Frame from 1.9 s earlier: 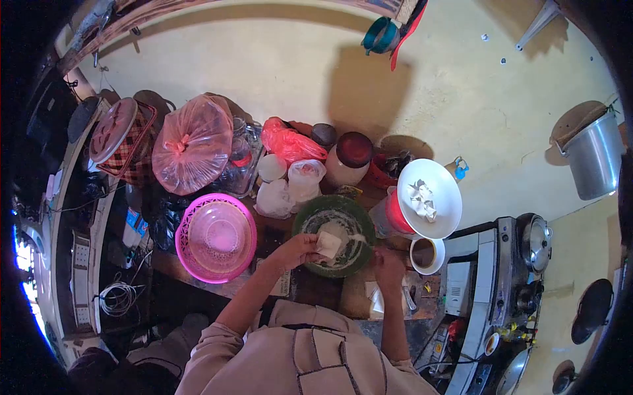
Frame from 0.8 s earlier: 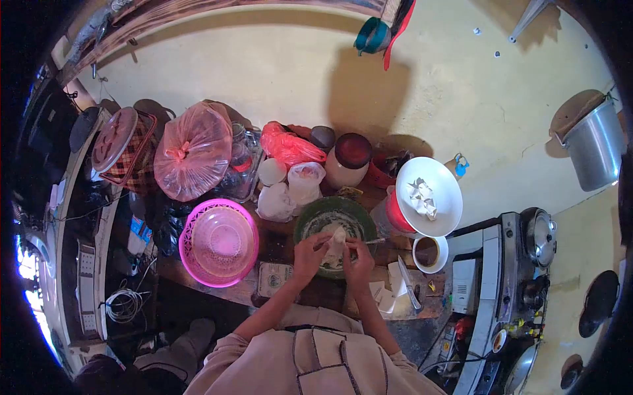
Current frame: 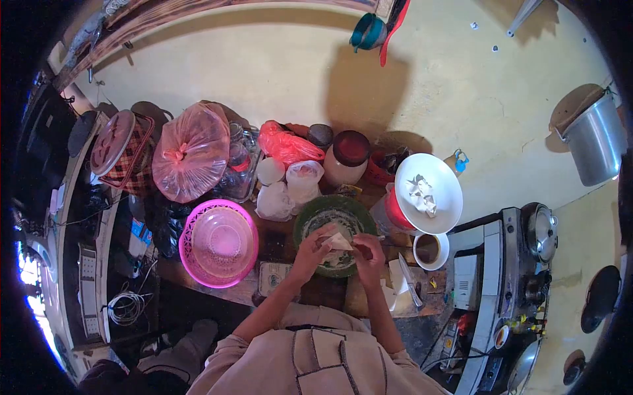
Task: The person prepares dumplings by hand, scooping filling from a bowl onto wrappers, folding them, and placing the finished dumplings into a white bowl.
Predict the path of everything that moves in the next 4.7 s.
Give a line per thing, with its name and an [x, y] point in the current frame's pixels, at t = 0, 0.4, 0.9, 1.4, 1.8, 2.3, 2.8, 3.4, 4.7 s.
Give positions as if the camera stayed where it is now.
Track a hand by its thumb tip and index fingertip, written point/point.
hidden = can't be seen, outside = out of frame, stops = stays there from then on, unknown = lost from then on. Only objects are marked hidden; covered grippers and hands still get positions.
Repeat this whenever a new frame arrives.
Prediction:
left hand: [331, 244]/[332, 228] [332, 242]/[336, 227] [325, 240]/[333, 236] [331, 243]/[333, 234] [337, 246]/[335, 234] [332, 246]/[330, 236] [331, 256]/[331, 240] [329, 248]/[325, 233] [336, 249]/[337, 242]
right hand: [354, 247]/[357, 242] [347, 256]/[348, 252] [344, 257]/[351, 248] [342, 252]/[349, 240] [348, 249]/[352, 239] [342, 248]/[343, 242] [341, 250]/[343, 242] [349, 250]/[353, 245] [352, 250]/[356, 244]

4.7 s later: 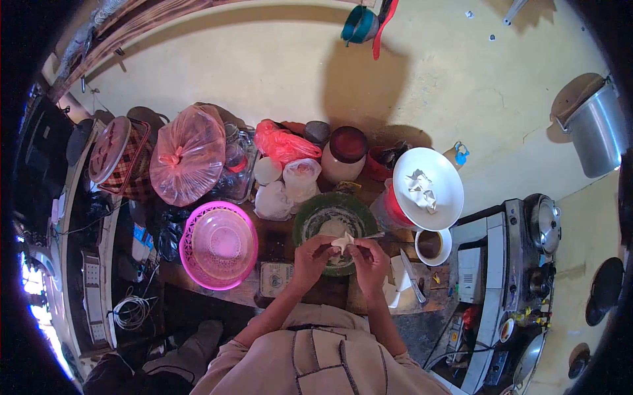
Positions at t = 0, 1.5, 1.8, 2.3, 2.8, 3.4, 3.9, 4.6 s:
white dumpling wrapper: [342, 242] [342, 248] [382, 241] [420, 192] [427, 197] hidden hidden hidden
white dumpling wrapper: hidden hidden hidden [381, 283] [381, 283] [381, 283] [381, 283] [379, 269]
left hand: [334, 249]/[335, 242] [336, 254]/[337, 242] [327, 244]/[335, 232] [285, 251]/[297, 252] [287, 254]/[296, 255] [280, 258]/[287, 256] [284, 263]/[291, 261] [305, 272]/[309, 268]
right hand: [350, 249]/[355, 243] [349, 253]/[352, 247] [379, 249]/[387, 239] [420, 202]/[419, 189] [445, 204]/[443, 195] [378, 288]/[386, 269] [383, 283]/[386, 272] [384, 269]/[385, 266]

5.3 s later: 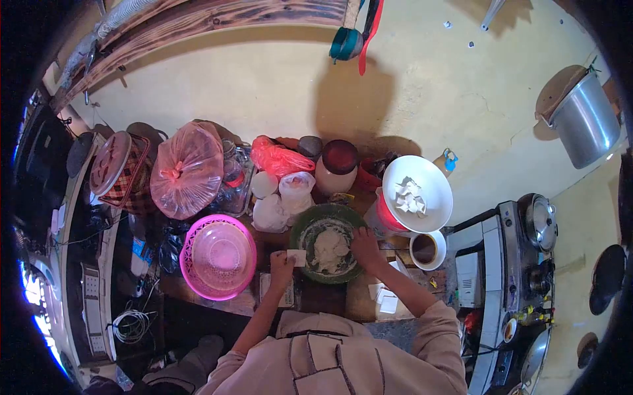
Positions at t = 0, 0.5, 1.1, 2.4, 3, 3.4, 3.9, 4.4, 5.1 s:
metal spoon: [350, 246] [339, 254] [339, 265] [343, 267] [339, 265] [325, 268] [328, 261] [320, 269] [338, 259]
white dumpling wrapper: [296, 258] [295, 255] [294, 256] [297, 262] [298, 262] [299, 261] [294, 260] [294, 258] [322, 259]
left hand: [290, 257]/[288, 252] [295, 256]/[298, 254] [294, 255]/[295, 255] [298, 256]/[295, 260] [297, 255]/[297, 258] [296, 255]/[300, 259] [291, 253]/[296, 256] [291, 252]/[296, 255] [315, 253]/[323, 254]
right hand: [356, 246]/[358, 242] [345, 260]/[346, 255] [347, 268]/[349, 265] [354, 274]/[352, 266] [351, 267]/[350, 259] [340, 278]/[339, 273] [345, 263]/[340, 260] [331, 281]/[330, 273] [352, 264]/[347, 258]

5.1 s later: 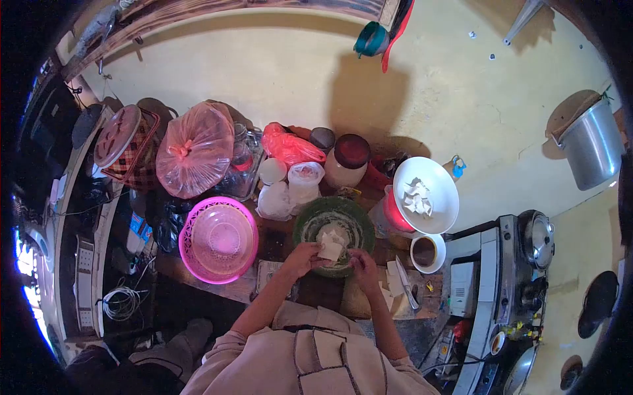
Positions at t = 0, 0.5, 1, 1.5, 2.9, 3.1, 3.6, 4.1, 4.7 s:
metal spoon: [344, 252] [345, 253] [353, 257] [357, 244] [351, 253] [353, 252] [356, 250] [342, 249] [333, 255]
left hand: [319, 244]/[326, 246] [318, 244]/[326, 244] [315, 241]/[324, 243] [320, 240]/[328, 239] [325, 249]/[331, 248] [323, 248]/[329, 245] [321, 245]/[326, 241] [318, 241]/[323, 235] [315, 238]/[321, 234]
right hand: [354, 259]/[350, 252] [355, 263]/[353, 260] [369, 270]/[363, 264] [377, 266]/[368, 250] [365, 267]/[359, 258] [363, 269]/[360, 257] [371, 273]/[366, 255] [349, 273]/[348, 257] [339, 273]/[336, 259]

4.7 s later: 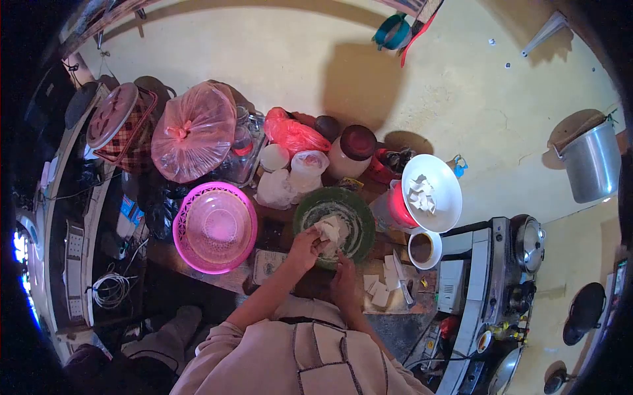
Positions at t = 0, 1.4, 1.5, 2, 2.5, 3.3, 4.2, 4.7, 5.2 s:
metal spoon: [335, 248] [358, 243] hidden hidden hidden hidden hidden hidden hidden
white dumpling wrapper: [326, 232] [335, 246] [338, 249] [340, 239] stops
left hand: [318, 230]/[323, 225] [325, 242]/[332, 239] [327, 244]/[334, 243] [322, 232]/[334, 227] [334, 239]/[338, 226] [334, 241]/[338, 232] [336, 237]/[336, 228] [335, 242]/[335, 234] [337, 242]/[337, 236]
right hand: [341, 266]/[339, 252] [354, 249]/[358, 239] [353, 248]/[355, 241] [352, 252]/[351, 246] [349, 250]/[354, 244] [348, 245]/[363, 233] [354, 243]/[357, 239] [354, 241]/[361, 234] [350, 247]/[363, 235]

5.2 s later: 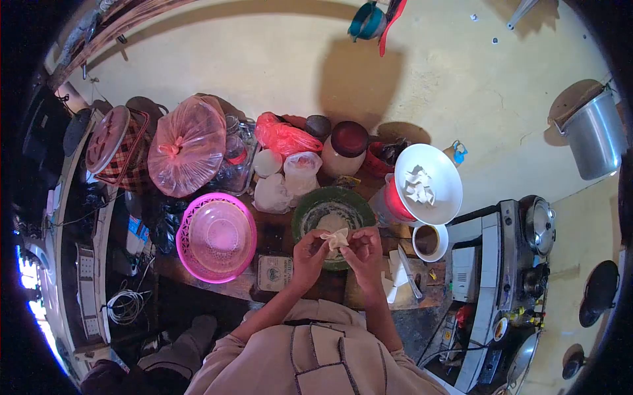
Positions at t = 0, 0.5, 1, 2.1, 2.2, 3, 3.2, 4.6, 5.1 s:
white dumpling wrapper: [336, 239] [336, 241] [340, 241] [439, 200] [440, 182] hidden hidden hidden hidden
white dumpling wrapper: hidden hidden hidden [382, 278] [382, 278] [382, 278] [382, 277] [301, 237] [307, 245]
left hand: [331, 244]/[330, 238] [332, 244]/[331, 238] [330, 245]/[331, 239] [316, 241]/[318, 241] [306, 244]/[309, 244] [291, 252]/[293, 252] [293, 254]/[294, 253] [296, 236]/[293, 236] [302, 248]/[305, 243]
right hand: [343, 248]/[356, 235] [344, 248]/[350, 235] [343, 249]/[347, 242] [440, 210]/[447, 183] [444, 192]/[451, 170] [383, 285]/[387, 272] [382, 290]/[388, 274] [356, 234]/[356, 231] [353, 245]/[348, 240]

